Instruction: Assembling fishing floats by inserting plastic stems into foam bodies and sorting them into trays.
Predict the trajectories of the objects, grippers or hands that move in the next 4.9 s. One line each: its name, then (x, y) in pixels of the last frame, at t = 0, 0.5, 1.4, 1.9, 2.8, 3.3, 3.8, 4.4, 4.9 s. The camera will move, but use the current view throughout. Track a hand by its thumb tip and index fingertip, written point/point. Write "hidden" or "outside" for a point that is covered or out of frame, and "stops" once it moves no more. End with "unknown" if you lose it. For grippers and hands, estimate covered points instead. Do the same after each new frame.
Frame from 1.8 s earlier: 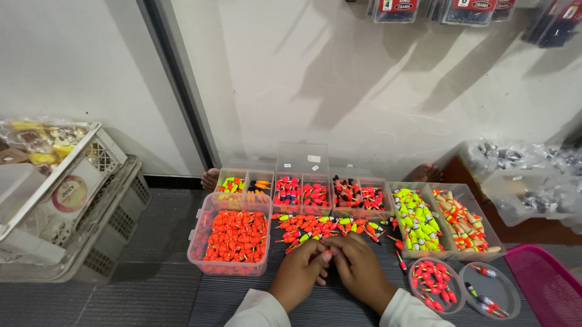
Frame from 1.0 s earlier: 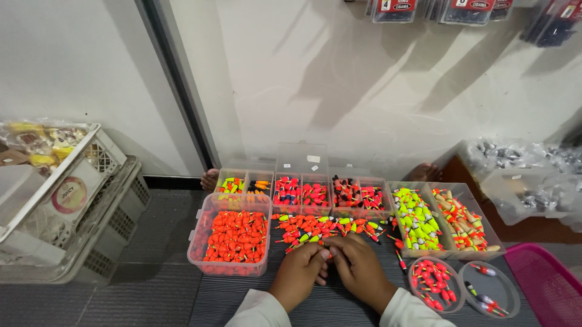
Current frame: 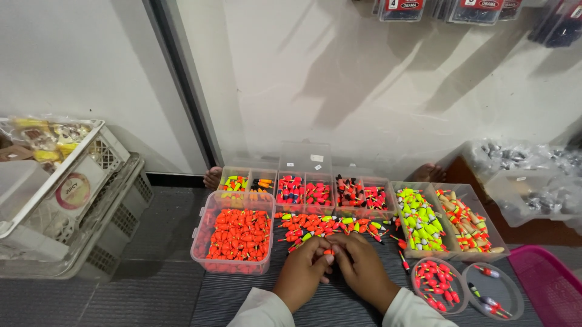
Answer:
orange foam float: (328, 253) (328, 251) (328, 251) (330, 252) (331, 249) (277, 228) hidden hidden hidden
left hand: (330, 257)/(334, 253) (330, 255)/(334, 252) (326, 257)/(333, 253) (335, 255)/(335, 252) (332, 253)/(335, 250) (279, 234)/(278, 224) (329, 256)/(329, 251) (315, 241)/(315, 249) (313, 241)/(315, 250)
right hand: (335, 248)/(327, 238) (335, 248)/(328, 237) (334, 249)/(328, 239) (337, 247)/(331, 238) (339, 252)/(329, 242) (327, 243)/(326, 232) (326, 248)/(325, 233) (325, 248)/(322, 240) (321, 251)/(322, 240)

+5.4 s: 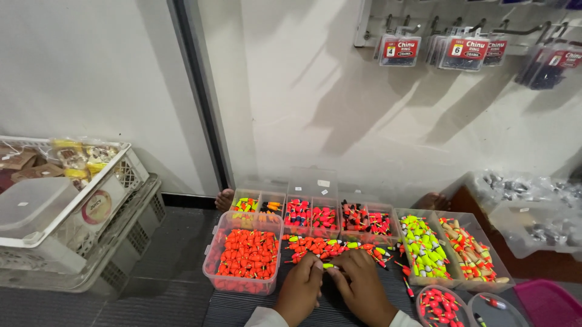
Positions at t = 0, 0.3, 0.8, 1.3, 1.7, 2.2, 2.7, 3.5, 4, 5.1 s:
yellow and white foam float: (328, 266) (327, 265) (328, 264) (327, 269) (326, 268) (328, 266) (326, 266) (328, 269) (329, 271) (433, 239)
right hand: (330, 269)/(331, 267) (330, 270)/(330, 263) (330, 269)/(330, 261) (333, 267)/(336, 274) (330, 268)/(333, 275) (330, 269)/(329, 263) (330, 269)/(330, 266) (333, 268)/(335, 273) (334, 267)/(339, 278) (424, 238)/(430, 240)

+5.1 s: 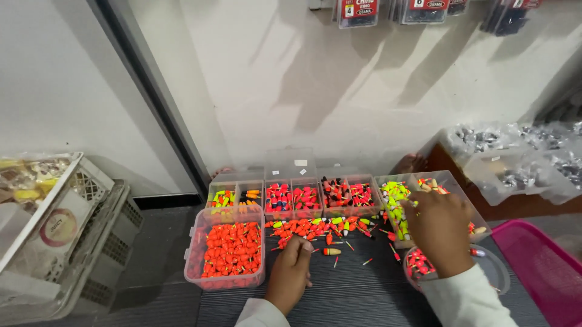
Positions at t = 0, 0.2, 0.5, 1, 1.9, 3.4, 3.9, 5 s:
orange foam float: hidden hidden hidden hidden (340, 234) (344, 257) (335, 261) (331, 260)
thin plastic stem: (316, 251) (315, 251) (315, 252) (314, 251) hidden (332, 254) hidden hidden
left hand: (307, 244)/(311, 255) (309, 244)/(311, 253) (308, 245)/(310, 251) (307, 247)/(308, 247) (349, 312)/(356, 273) (322, 257)/(329, 257) (327, 259)/(325, 271) (327, 259)/(327, 271)
right hand: (406, 204)/(412, 204) (404, 206)/(411, 198) (352, 235)/(344, 223) (320, 231)/(329, 225) (328, 232)/(323, 227) (343, 264)/(343, 252) (336, 266)/(332, 256) (336, 260)/(336, 267)

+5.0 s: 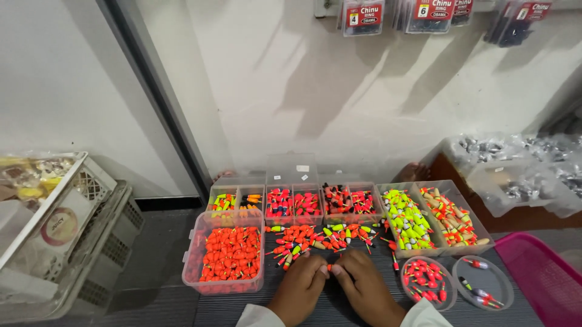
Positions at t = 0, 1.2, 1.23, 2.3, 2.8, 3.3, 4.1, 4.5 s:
left hand: (325, 266)/(325, 278) (325, 266)/(325, 282) (325, 267)/(325, 282) (325, 272)/(326, 285) (244, 241)/(244, 259) (335, 274)/(331, 273) (318, 259)/(321, 271) (325, 264)/(326, 264)
right hand: (335, 267)/(334, 275) (332, 271)/(332, 271) (333, 270)/(332, 272) (336, 268)/(339, 278) (333, 255)/(338, 246) (334, 251)/(337, 247) (328, 269)/(332, 274) (330, 266)/(334, 275)

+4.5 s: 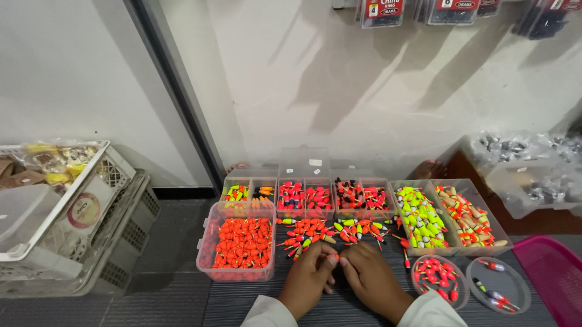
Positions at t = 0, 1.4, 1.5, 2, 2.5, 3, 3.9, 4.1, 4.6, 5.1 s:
left hand: (335, 258)/(336, 258) (334, 261)/(335, 258) (333, 253)/(334, 258) (335, 257)/(334, 260) (331, 253)/(334, 262) (331, 256)/(335, 264) (336, 264)/(339, 265) (329, 262)/(327, 247) (334, 263)/(338, 261) (326, 252)/(329, 262)
right hand: (340, 260)/(343, 269) (340, 259)/(344, 268) (340, 260)/(344, 268) (341, 260)/(343, 267) (340, 259)/(343, 268) (341, 260)/(343, 269) (344, 260)/(347, 270) (350, 247)/(349, 241) (347, 247)/(352, 237) (334, 266)/(334, 258)

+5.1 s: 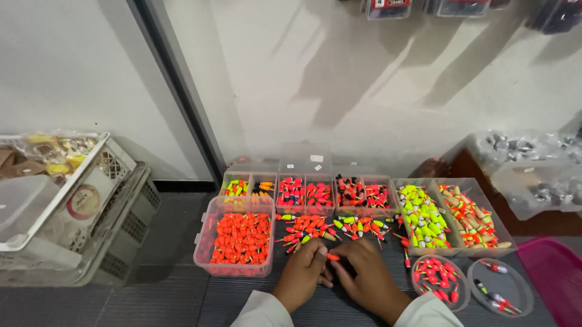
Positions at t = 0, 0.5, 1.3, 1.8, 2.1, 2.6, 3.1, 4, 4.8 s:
left hand: (325, 249)/(328, 258) (327, 252)/(329, 260) (326, 252)/(327, 262) (328, 252)/(328, 265) (327, 253)/(329, 263) (329, 254)/(330, 268) (331, 255)/(331, 269) (331, 257)/(333, 270) (335, 267)/(330, 255)
right hand: (332, 263)/(332, 255) (336, 259)/(337, 251) (335, 259)/(335, 253) (335, 258)/(336, 260) (336, 259)/(335, 256) (338, 259)/(339, 258) (338, 257)/(341, 260) (340, 255)/(341, 262) (340, 241)/(342, 236)

